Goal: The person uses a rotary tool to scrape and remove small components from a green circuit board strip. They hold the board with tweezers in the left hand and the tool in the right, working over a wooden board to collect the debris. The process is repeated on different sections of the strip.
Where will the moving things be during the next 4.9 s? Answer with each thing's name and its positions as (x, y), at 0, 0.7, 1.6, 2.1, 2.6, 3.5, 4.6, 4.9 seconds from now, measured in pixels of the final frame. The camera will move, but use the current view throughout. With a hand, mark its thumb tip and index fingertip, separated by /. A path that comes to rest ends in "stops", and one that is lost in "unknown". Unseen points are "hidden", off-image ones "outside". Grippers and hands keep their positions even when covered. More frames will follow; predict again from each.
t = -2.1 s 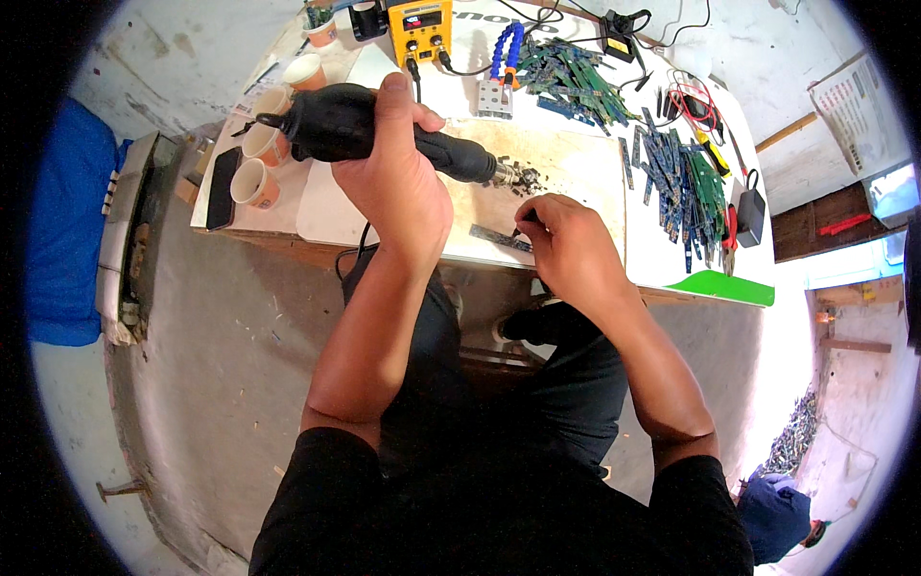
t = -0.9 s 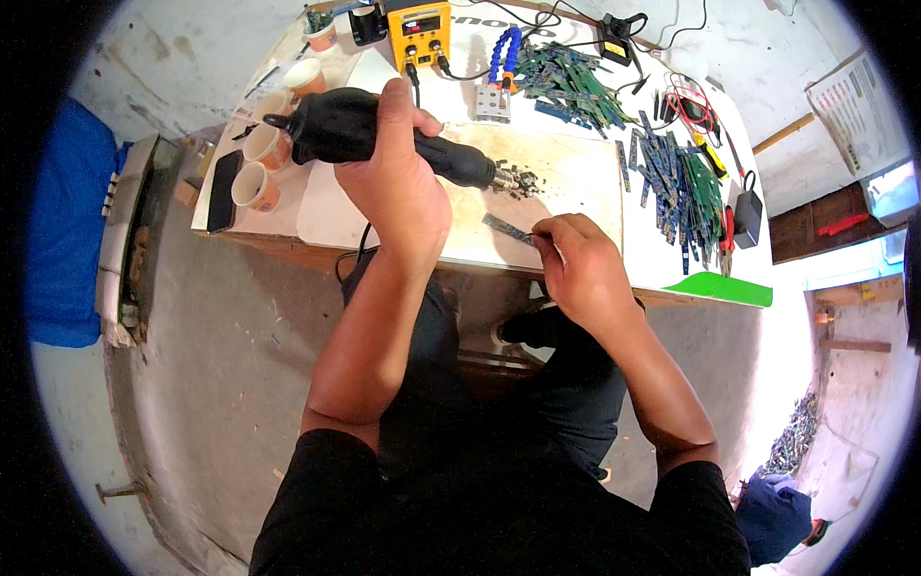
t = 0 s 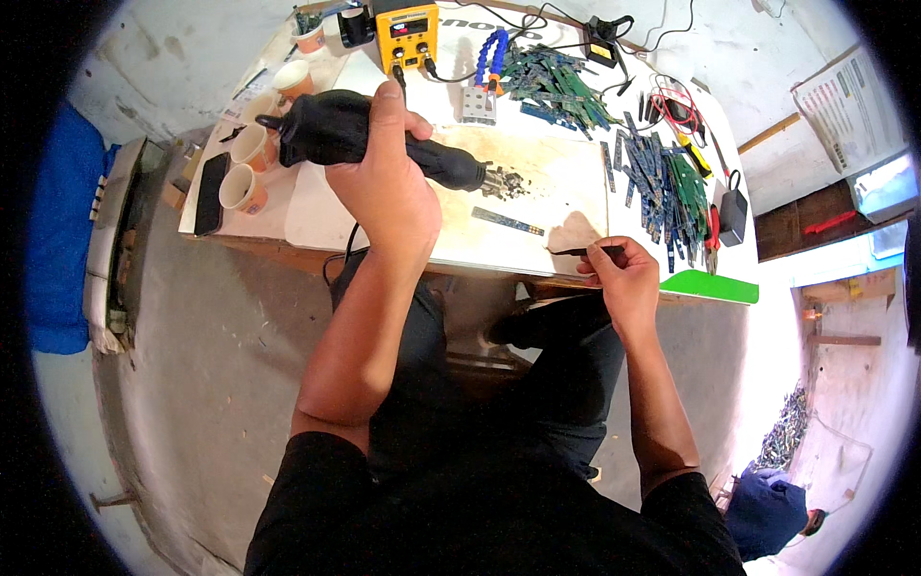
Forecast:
black hot air gun: (377, 143) (376, 141) (394, 143) (402, 146) (399, 144) (386, 137) (391, 141) (388, 151)
black tweezers: (587, 252) (577, 230) (666, 127) (699, 171) (647, 184) hidden (554, 248) (653, 223)
left hand: (390, 93)/(388, 109) (386, 89)/(384, 107) (391, 91)/(390, 112) (406, 95)/(396, 110) (406, 92)/(396, 107) (407, 88)/(400, 108) (411, 94)/(397, 111) (418, 105)/(400, 115)
right hand: (594, 248)/(593, 250) (583, 226)/(585, 226) (667, 120)/(666, 123) (693, 168)/(690, 171) (655, 191)/(653, 191) (538, 248)/(540, 250) (550, 245)/(551, 239) (662, 226)/(652, 214)

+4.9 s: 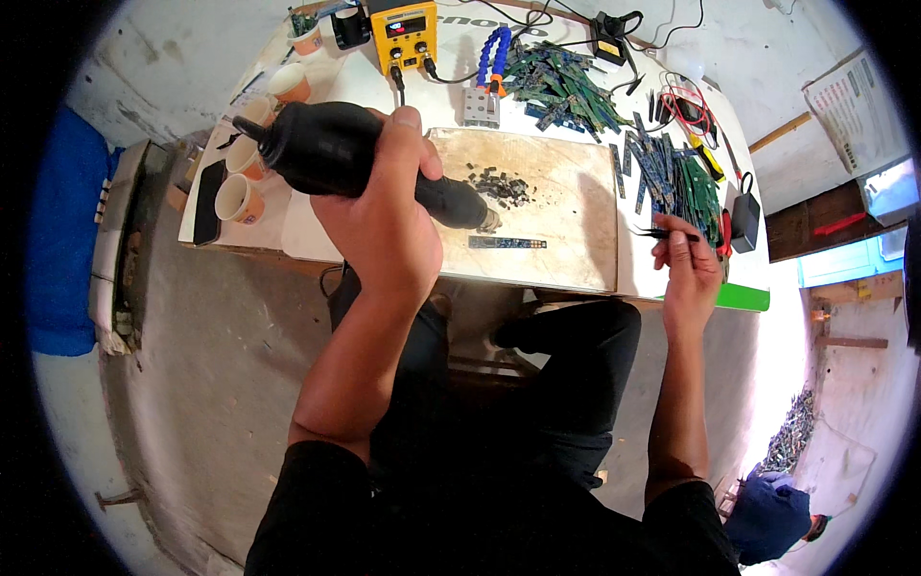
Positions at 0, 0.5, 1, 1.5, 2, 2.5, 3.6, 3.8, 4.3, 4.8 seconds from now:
black hot air gun: (377, 167) (401, 164) (404, 163) (400, 164) (407, 168) (420, 171) (414, 166) (402, 164) stops
left hand: (409, 116)/(389, 127) (444, 119)/(420, 131) (457, 131)/(433, 124) (452, 131)/(428, 110) (461, 137)/(440, 120) (468, 138)/(453, 137) (461, 130)/(444, 127) (455, 133)/(430, 99) (450, 126)/(428, 120) (459, 138)/(434, 127)

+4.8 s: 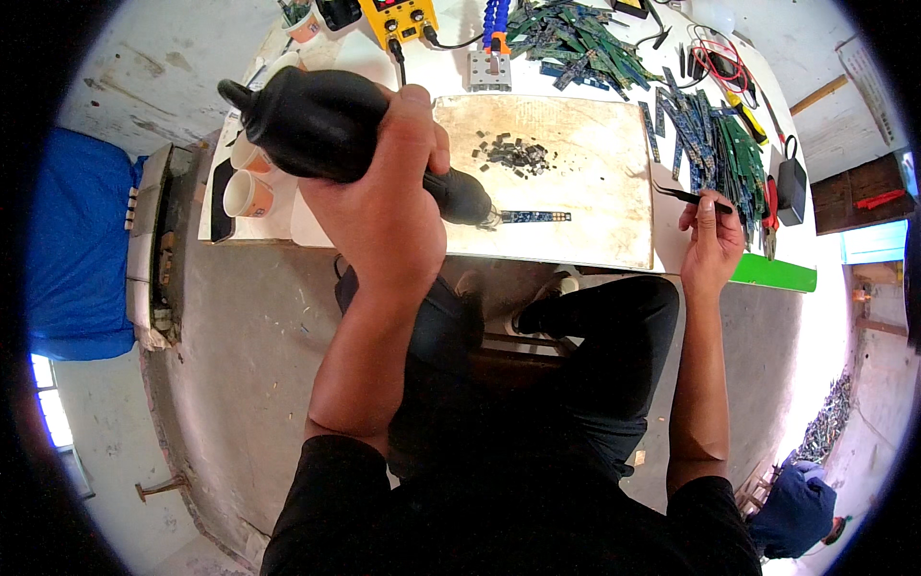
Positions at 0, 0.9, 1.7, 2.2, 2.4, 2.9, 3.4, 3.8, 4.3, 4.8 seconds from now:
black hot air gun: (368, 150) (373, 149) (392, 147) (380, 144) (364, 140) (373, 142) (370, 137) (365, 135) stops
black tweezers: (694, 199) (693, 195) (692, 194) (692, 194) (692, 195) (693, 195) (590, 192) (538, 202) (526, 199) (520, 199)
left hand: (431, 103)/(400, 96) (432, 102)/(408, 101) (452, 105)/(438, 110) (431, 102)/(424, 101) (414, 95)/(401, 101) (436, 100)/(429, 119) (422, 95)/(398, 99) (414, 98)/(398, 107) (409, 96)/(387, 105) (424, 95)/(407, 112)

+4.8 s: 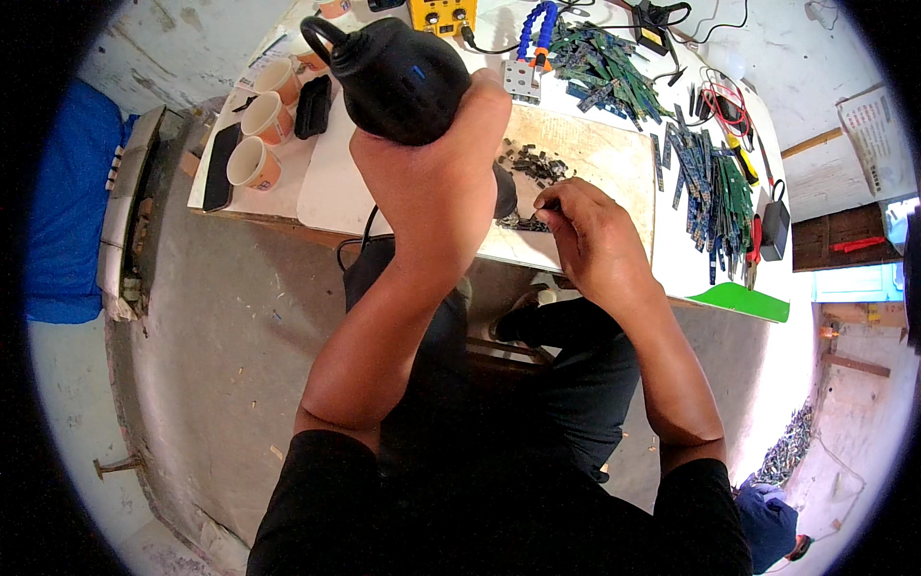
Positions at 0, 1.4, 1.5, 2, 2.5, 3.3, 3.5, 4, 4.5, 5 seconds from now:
black tweezers: (545, 209) (549, 210) (549, 210) (550, 209) (553, 210) (563, 218) (557, 221) stops
left hand: (501, 96)/(482, 108) (482, 88)/(465, 102) (483, 89)/(466, 102) (479, 88)/(461, 97) stops

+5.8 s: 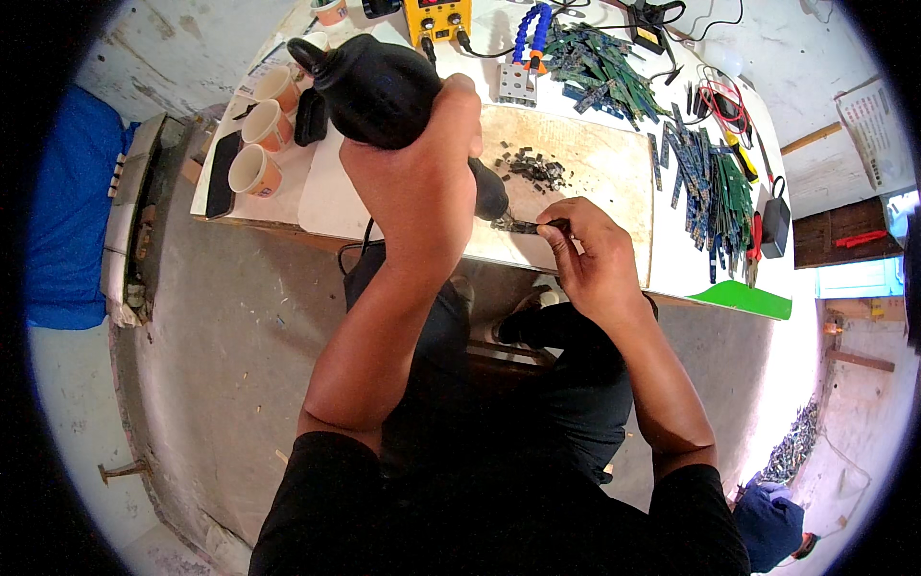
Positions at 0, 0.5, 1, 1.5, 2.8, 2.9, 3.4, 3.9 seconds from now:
black hot air gun: (413, 125) (413, 125) (411, 125) (437, 130) (435, 130) (436, 130) (422, 131) (409, 130)
black tweezers: (550, 225) (548, 226) (558, 223) (580, 224) (574, 223) (574, 223) (586, 211) (574, 212)
narrow circuit board strip: (528, 229) (528, 229) (528, 229) (528, 229) (528, 229) (528, 229) (552, 213) (541, 217)
left hand: (468, 93)/(445, 98) (469, 95)/(447, 98) (467, 95)/(443, 97) (486, 106)/(465, 112) (488, 106)/(463, 110) (487, 105)/(463, 109) (467, 94)/(458, 117) (443, 82)/(435, 103)
right hand: (549, 230)/(552, 223) (549, 230)/(548, 223) (561, 225)/(560, 215) (577, 229)/(581, 221) (569, 228)/(575, 221) (571, 227)/(574, 219) (581, 215)/(584, 207) (569, 219)/(574, 210)

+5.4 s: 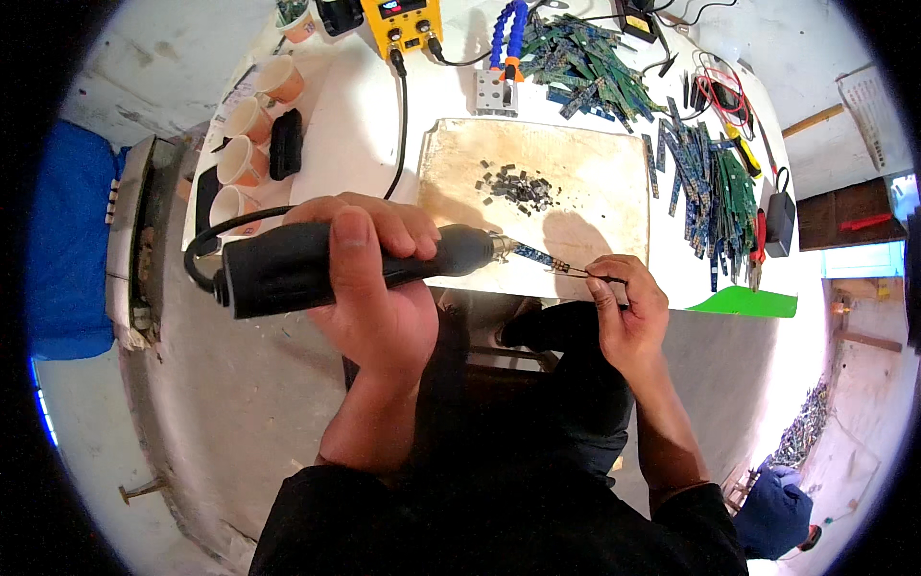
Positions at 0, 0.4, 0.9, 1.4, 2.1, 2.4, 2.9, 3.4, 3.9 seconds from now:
black hot air gun: (354, 261) (379, 250) (380, 251) (378, 248) (379, 247) (381, 248) (385, 248) (385, 248) (373, 255)
black tweezers: (597, 276) (568, 259) (562, 255) (561, 254) (563, 260) (563, 260) (565, 262) (565, 262) (554, 259)
left hand: (354, 211)/(356, 214) (349, 208)/(378, 223) (333, 208)/(371, 220) (329, 208)/(366, 223) (332, 205)/(360, 217) (335, 204)/(366, 222) (342, 208)/(370, 224) (344, 205)/(370, 225) (327, 210)/(353, 233)
right hand: (597, 280)/(599, 270) (571, 263)/(574, 253) stops

